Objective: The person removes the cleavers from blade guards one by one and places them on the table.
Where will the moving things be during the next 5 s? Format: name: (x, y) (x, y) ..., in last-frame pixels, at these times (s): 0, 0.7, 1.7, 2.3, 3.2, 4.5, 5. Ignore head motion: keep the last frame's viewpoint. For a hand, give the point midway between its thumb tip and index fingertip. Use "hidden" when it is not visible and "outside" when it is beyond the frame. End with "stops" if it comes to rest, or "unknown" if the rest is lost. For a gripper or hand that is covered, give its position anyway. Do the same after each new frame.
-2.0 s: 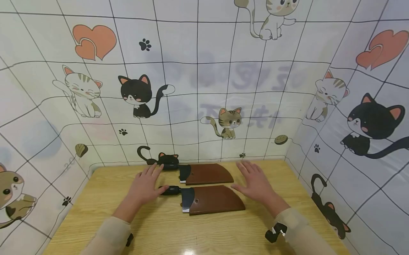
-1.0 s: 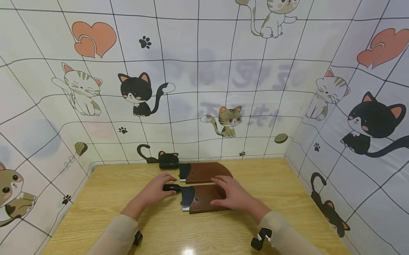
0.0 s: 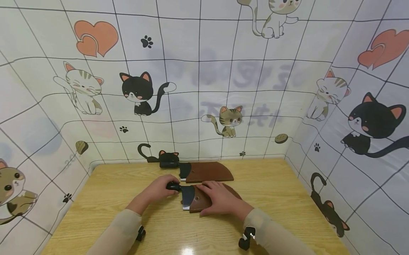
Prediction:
black-handled cleaver: (188, 194) (188, 194) (190, 191) (190, 191) (189, 191) (181, 191) (180, 191)
brown leather blade guard: (216, 198) (217, 196) (220, 195) (221, 195) (220, 195) (226, 193) (226, 194)
left hand: (181, 189) (181, 189) (183, 186) (182, 186) (182, 186) (174, 183) (173, 182)
right hand: (200, 200) (200, 198) (202, 197) (203, 196) (204, 197) (212, 195) (211, 195)

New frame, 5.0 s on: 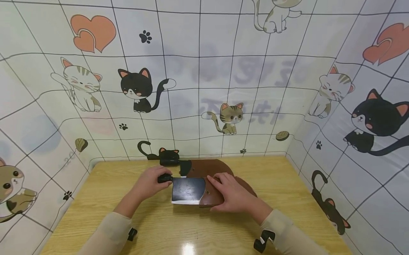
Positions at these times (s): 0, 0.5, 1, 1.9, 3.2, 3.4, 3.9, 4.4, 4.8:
black-handled cleaver: (180, 188) (178, 189) (173, 190) (161, 190) (153, 194) (153, 195) stops
left hand: (174, 179) (171, 180) (166, 181) (154, 183) (146, 186) (145, 187) (146, 189) stops
right hand: (211, 193) (212, 194) (214, 192) (216, 192) (222, 194) (222, 195) (221, 199) stops

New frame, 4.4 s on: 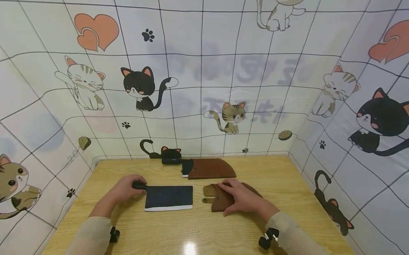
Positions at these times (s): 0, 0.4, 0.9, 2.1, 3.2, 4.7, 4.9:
left hand: (148, 189) (148, 189) (149, 188) (174, 160) (182, 160) stops
right hand: (223, 199) (223, 199) (223, 198) (207, 169) (196, 169) stops

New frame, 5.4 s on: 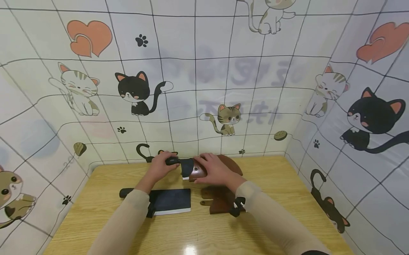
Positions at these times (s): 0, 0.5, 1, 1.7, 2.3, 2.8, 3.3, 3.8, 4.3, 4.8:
black-handled cleaver: (187, 166) (188, 166) (189, 168) (189, 169) (189, 169) (189, 169) (189, 169) (185, 168) (185, 168) (179, 169)
brown leather blade guard: (215, 168) (218, 168) (219, 170) (219, 171) (219, 171) (219, 171) (219, 171) (219, 169) (220, 170) (224, 171)
left hand: (181, 161) (182, 161) (183, 163) (182, 163) (182, 164) (182, 164) (181, 164) (178, 162) (179, 161) (173, 163)
right hand: (197, 170) (198, 171) (198, 173) (199, 173) (199, 174) (199, 174) (199, 174) (201, 172) (202, 173) (207, 173)

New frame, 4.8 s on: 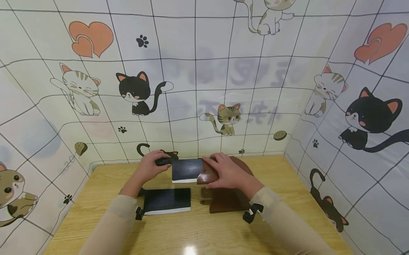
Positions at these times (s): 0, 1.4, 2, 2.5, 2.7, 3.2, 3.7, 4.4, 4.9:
black-handled cleaver: (180, 169) (175, 169) (174, 169) (171, 169) (171, 169) (169, 168) (168, 168) (163, 167) (159, 168)
brown leather blade guard: (224, 170) (224, 170) (225, 170) (227, 169) (227, 170) (230, 168) (232, 167) stops
left hand: (173, 163) (169, 162) (168, 162) (166, 162) (165, 162) (163, 162) (161, 162) (156, 162) (152, 162)
right hand: (207, 173) (208, 173) (209, 173) (211, 172) (212, 172) (214, 171) (216, 169) (221, 168) (220, 168)

